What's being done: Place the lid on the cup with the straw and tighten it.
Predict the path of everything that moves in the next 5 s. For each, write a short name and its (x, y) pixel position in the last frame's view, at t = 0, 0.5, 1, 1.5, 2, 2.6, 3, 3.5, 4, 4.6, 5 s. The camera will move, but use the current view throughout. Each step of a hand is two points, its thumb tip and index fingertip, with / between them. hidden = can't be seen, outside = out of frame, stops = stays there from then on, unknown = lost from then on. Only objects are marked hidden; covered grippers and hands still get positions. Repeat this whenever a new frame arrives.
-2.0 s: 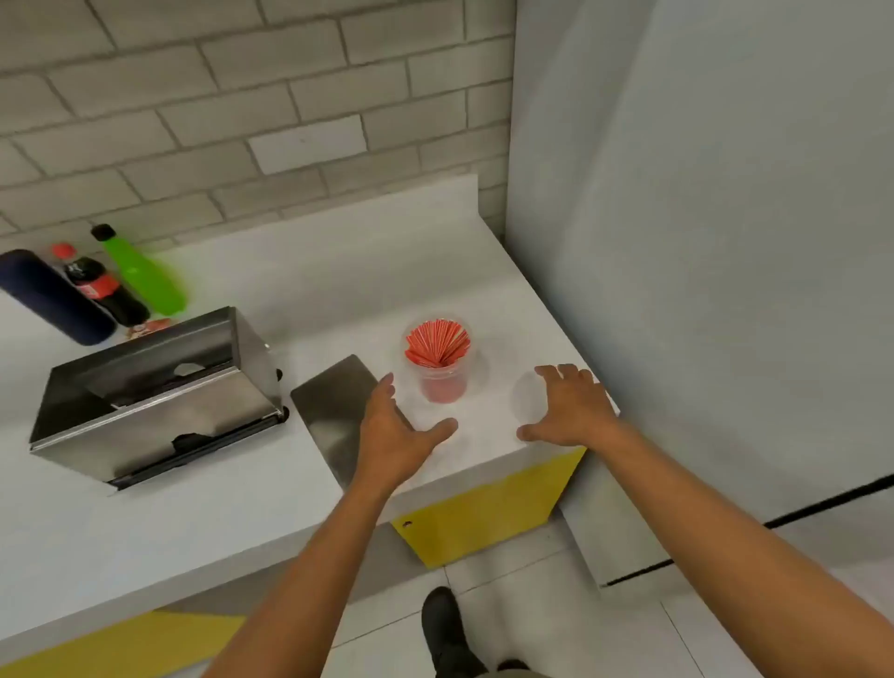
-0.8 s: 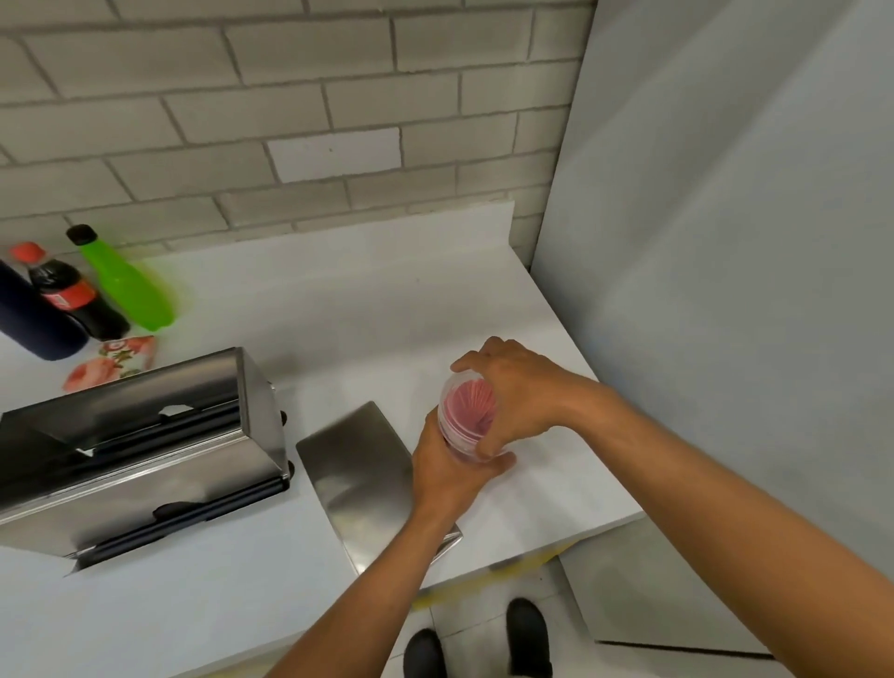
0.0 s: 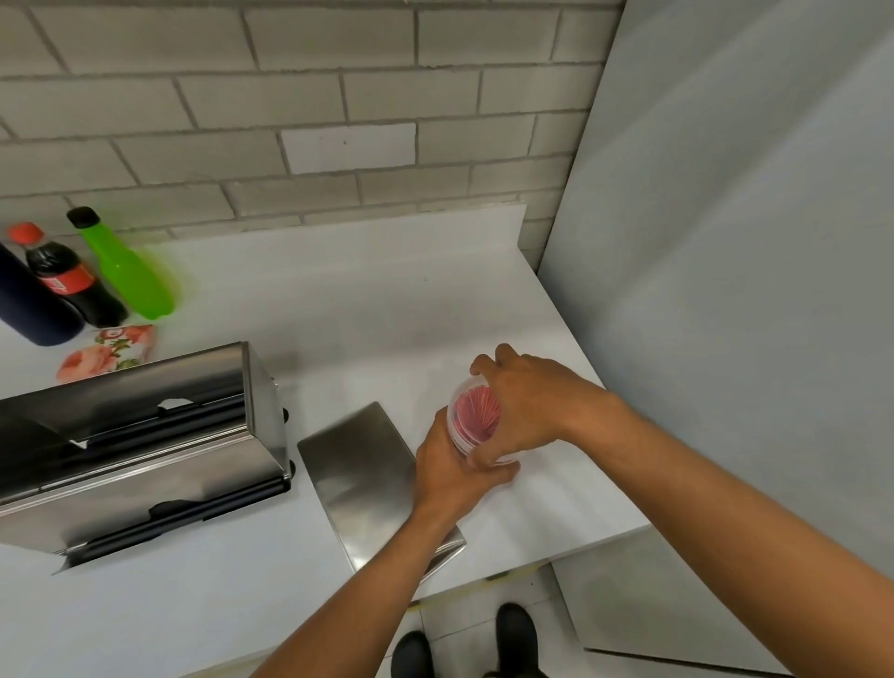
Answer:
left hand: (525, 465)/(472, 410) (526, 463)/(470, 408) (524, 462)/(469, 408) (525, 463)/(473, 406) (519, 467)/(481, 414) (512, 472)/(479, 422) (509, 479)/(493, 417) (510, 479)/(488, 422) (509, 479)/(489, 414) stops
right hand: (476, 465)/(469, 370) (505, 473)/(458, 383) (483, 466)/(472, 375) (508, 479)/(463, 377) (502, 476)/(462, 377) (535, 440)/(445, 411) (546, 447)/(448, 417) (494, 477)/(462, 380) (523, 472)/(453, 398) (486, 474)/(475, 385) (509, 479)/(460, 383)

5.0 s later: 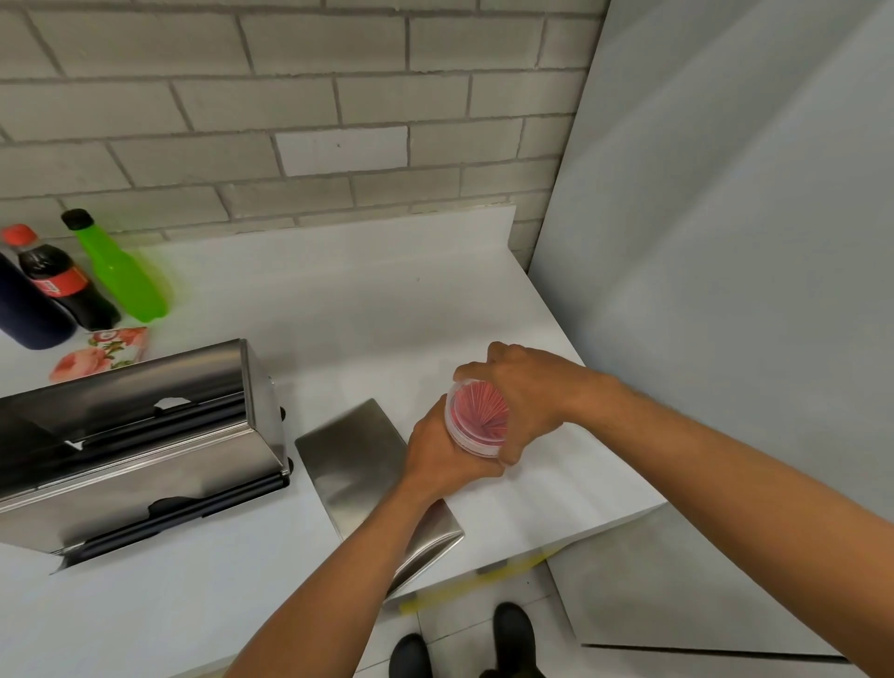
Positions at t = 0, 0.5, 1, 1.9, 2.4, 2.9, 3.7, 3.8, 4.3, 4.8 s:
right hand: (505, 467)/(456, 376) (473, 466)/(474, 361) (503, 466)/(466, 384) (501, 467)/(462, 367) (496, 470)/(479, 361) (530, 458)/(457, 376) (509, 470)/(466, 379) (502, 471)/(470, 376) (496, 472)/(469, 369) (474, 457)/(491, 386)

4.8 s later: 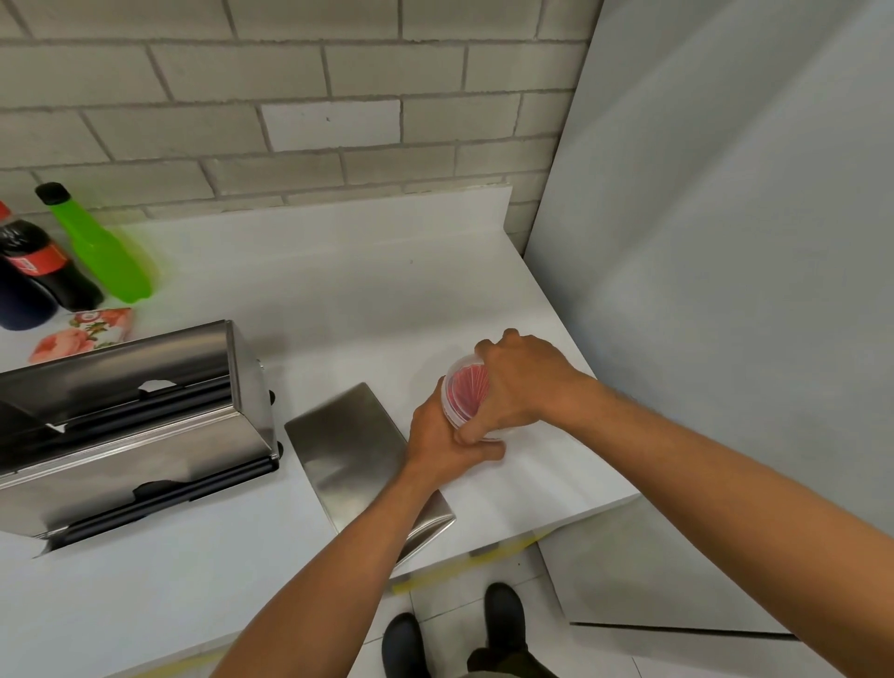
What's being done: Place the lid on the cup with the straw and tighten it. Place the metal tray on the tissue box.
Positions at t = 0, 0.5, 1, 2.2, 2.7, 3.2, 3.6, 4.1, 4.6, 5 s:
clear plastic cup of red straws: (464, 403) (472, 409) (471, 408) (483, 405) stops
rectangular metal tray: (359, 463) (359, 463) (359, 463) (360, 474) (371, 498) (386, 509) (399, 516) (440, 525) (328, 528) (145, 475)
left hand: (506, 453)/(473, 395) (509, 451)/(474, 387) (518, 454)/(478, 381) (339, 550)/(347, 514) (332, 527)/(324, 491) (375, 466)/(348, 424) (376, 453)/(336, 427) (375, 476)/(370, 476) (229, 524)/(207, 512) (17, 506)/outside
right hand: (465, 441)/(484, 370) (487, 450)/(465, 354) (486, 448)/(469, 347) (346, 581)/(393, 451) (369, 603)/(430, 488) (432, 570)/(457, 605) (445, 585)/(446, 598) (517, 581)/(527, 582) (468, 544)/(452, 547) (309, 441)/(297, 444)

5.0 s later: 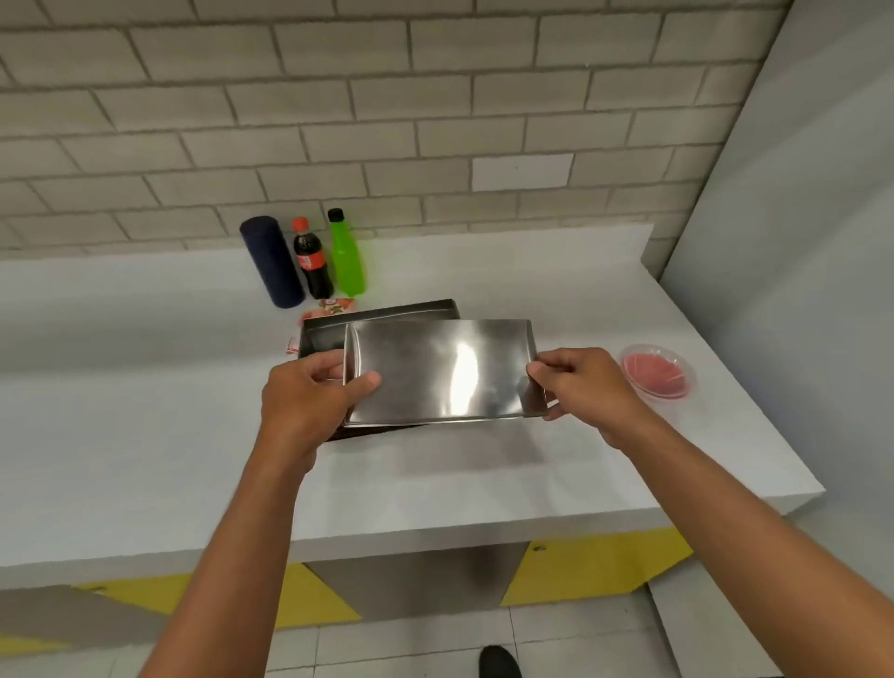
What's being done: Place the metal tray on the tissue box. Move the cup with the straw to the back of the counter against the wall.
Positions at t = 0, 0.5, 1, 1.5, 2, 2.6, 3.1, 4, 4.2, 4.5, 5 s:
clear plastic cup of red straws: (651, 379) (651, 379) (651, 379) (651, 379) (651, 379) (651, 379) (651, 379) (651, 379) (642, 392) (643, 383) (624, 340)
clear round plastic lid: (657, 370) (657, 370) (657, 370) (657, 370) (657, 370) (657, 370) (657, 370) (657, 370) (657, 370) (652, 364) (631, 320)
rectangular metal tray: (441, 370) (382, 352) (379, 342) stops
left hand: (380, 374)/(358, 358) (322, 370)/(302, 362) (318, 358)/(301, 350) (316, 343)/(297, 337) (317, 343)/(300, 340) (317, 345)/(301, 344) (365, 305)/(343, 279) (630, 423)/(597, 349) (641, 425)/(599, 365) (642, 407)/(629, 367) (613, 365)/(608, 328)
right hand: (535, 370)/(527, 371) (454, 342)/(461, 341) (453, 363)/(448, 331) (449, 359)/(451, 325) (447, 358)/(451, 328) (446, 359)/(451, 330) (477, 346)/(492, 316) (651, 432)/(712, 368) (644, 428)/(674, 384) (641, 415)/(656, 384) (625, 356)/(630, 336)

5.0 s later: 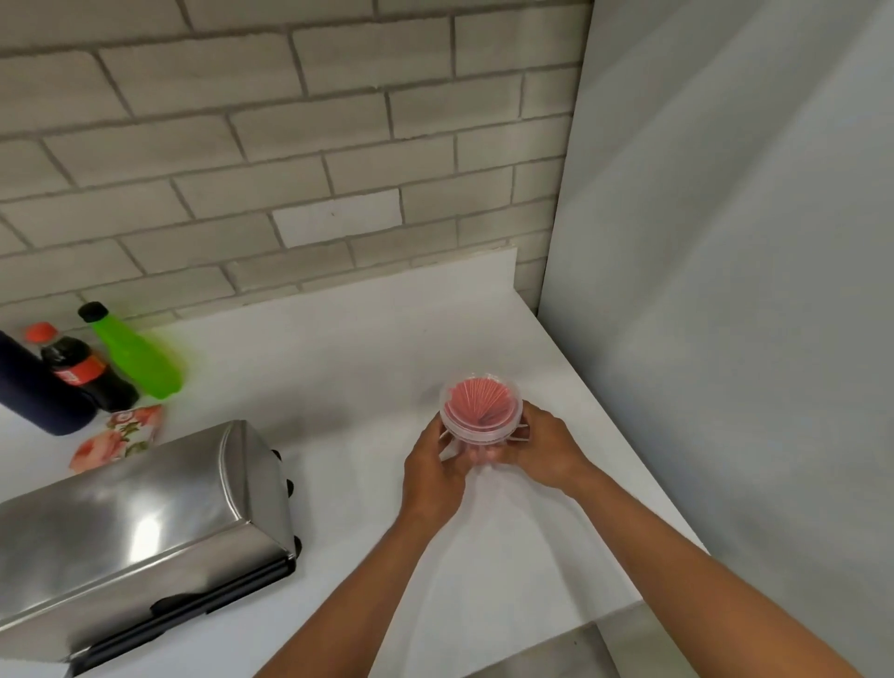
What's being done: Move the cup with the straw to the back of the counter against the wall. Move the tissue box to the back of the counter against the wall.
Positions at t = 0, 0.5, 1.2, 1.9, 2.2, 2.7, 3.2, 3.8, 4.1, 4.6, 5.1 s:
clear plastic cup of red straws: (481, 422) (459, 365) (440, 320) (437, 311) stops
clear round plastic lid: (481, 401) (458, 344) (436, 300) (434, 291) stops
rectangular metal tray: (109, 524) (109, 524) (109, 524) (109, 524) (109, 524) (109, 524) (109, 524) (127, 508) (136, 502) (199, 453) (260, 384)
stainless steel dispenser box: (140, 562) (140, 562) (140, 562) (140, 562) (140, 562) (140, 562) (140, 562) (153, 550) (162, 546) (217, 496) (275, 422)
left hand: (473, 455)/(459, 411) (452, 391)/(438, 357) (433, 340)/(418, 314) (431, 329)/(417, 305) (425, 348)/(397, 325) (356, 398)/(331, 360) (95, 561)/(58, 506) (39, 646)/outside (17, 637)/outside (93, 565)/(39, 514) (183, 467)/(142, 420)
right hand: (473, 457)/(491, 411) (458, 395)/(468, 359) (449, 347)/(448, 314) (447, 336)/(449, 305) (451, 344)/(467, 308) (415, 426)/(413, 390) (239, 585)/(265, 469) (197, 579)/(206, 469) (216, 557)/(210, 470) (276, 504)/(265, 426) (330, 427)/(324, 357)

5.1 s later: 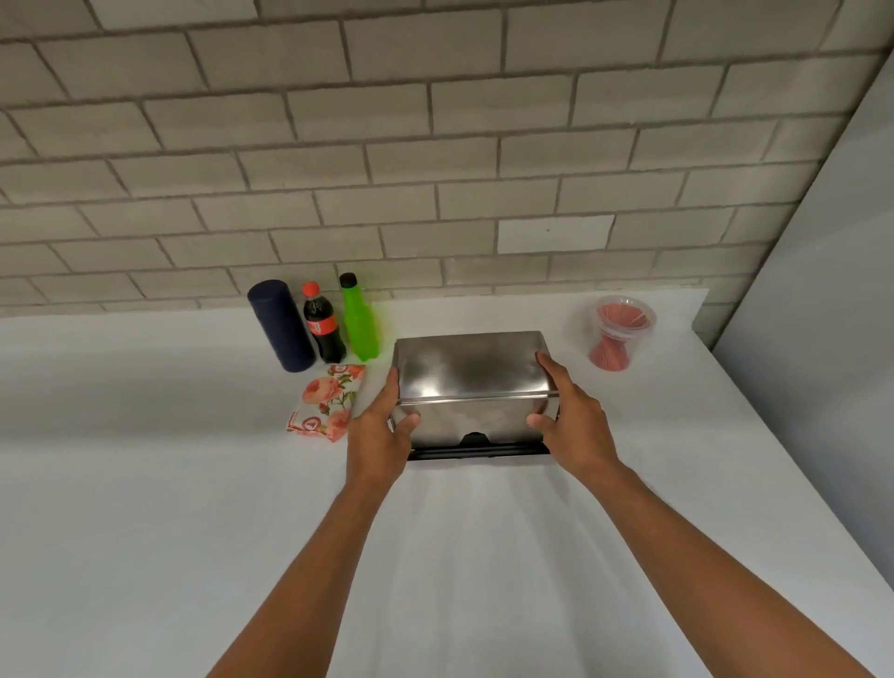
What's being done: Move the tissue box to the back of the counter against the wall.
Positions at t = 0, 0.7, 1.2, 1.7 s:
rectangular metal tray: (471, 365) (489, 323) (491, 309) (489, 307)
stainless steel dispenser box: (474, 401) (489, 359) (490, 345) (487, 343)
left hand: (414, 418)/(393, 372) (438, 361)/(423, 320) (442, 343)/(428, 303) (443, 341)/(424, 302)
right hand: (533, 417)/(543, 353) (548, 364)/(549, 309) (548, 348)/(550, 296) (545, 345)/(548, 294)

